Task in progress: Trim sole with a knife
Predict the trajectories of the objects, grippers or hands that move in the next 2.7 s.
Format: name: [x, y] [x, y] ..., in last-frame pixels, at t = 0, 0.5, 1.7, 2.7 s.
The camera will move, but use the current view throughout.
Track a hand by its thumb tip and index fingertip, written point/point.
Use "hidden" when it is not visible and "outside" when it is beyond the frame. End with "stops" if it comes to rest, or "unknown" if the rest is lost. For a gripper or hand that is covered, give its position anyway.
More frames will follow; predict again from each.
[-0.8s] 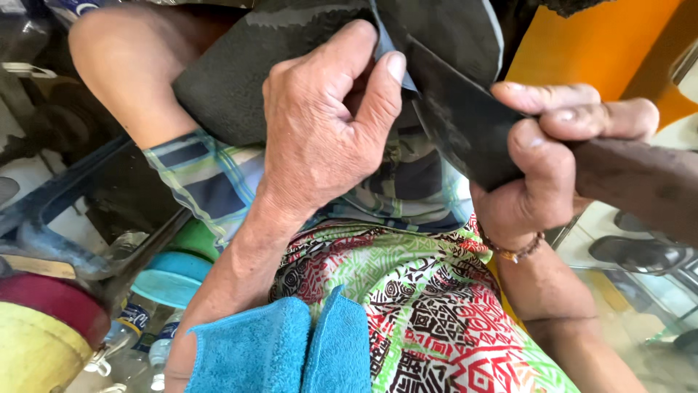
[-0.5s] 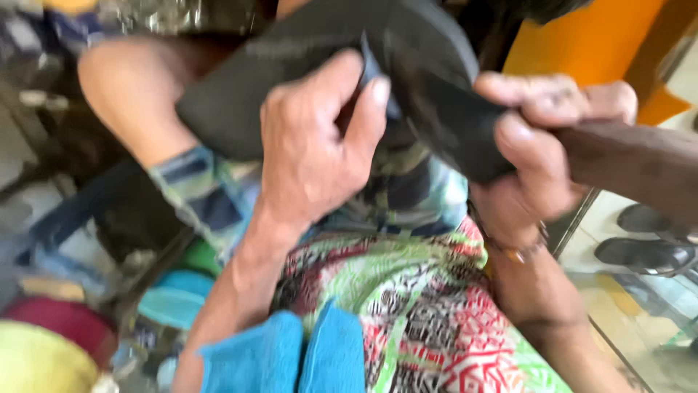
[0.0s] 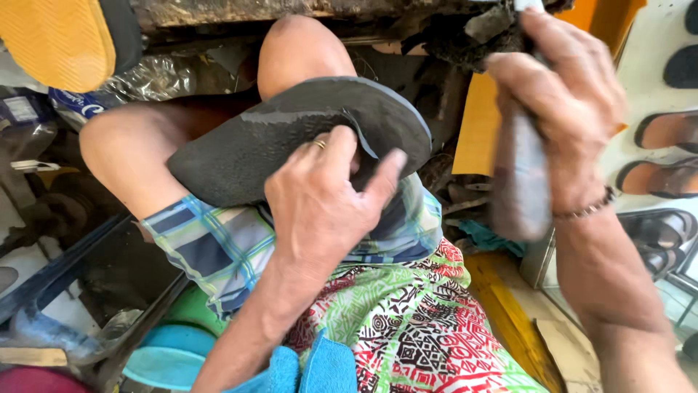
black rubber sandal sole: [294, 131] [275, 134] [260, 143] [262, 145]
knife with brown wooden handle: [519, 118] [456, 85] [456, 95] outside
left hand: [393, 151]/[348, 165] [359, 154]/[336, 151] [352, 148]/[330, 161] [346, 150]/[331, 167]
right hand: [501, 65]/[495, 57] [449, 56]/[449, 47] [445, 92]/[442, 79] outside

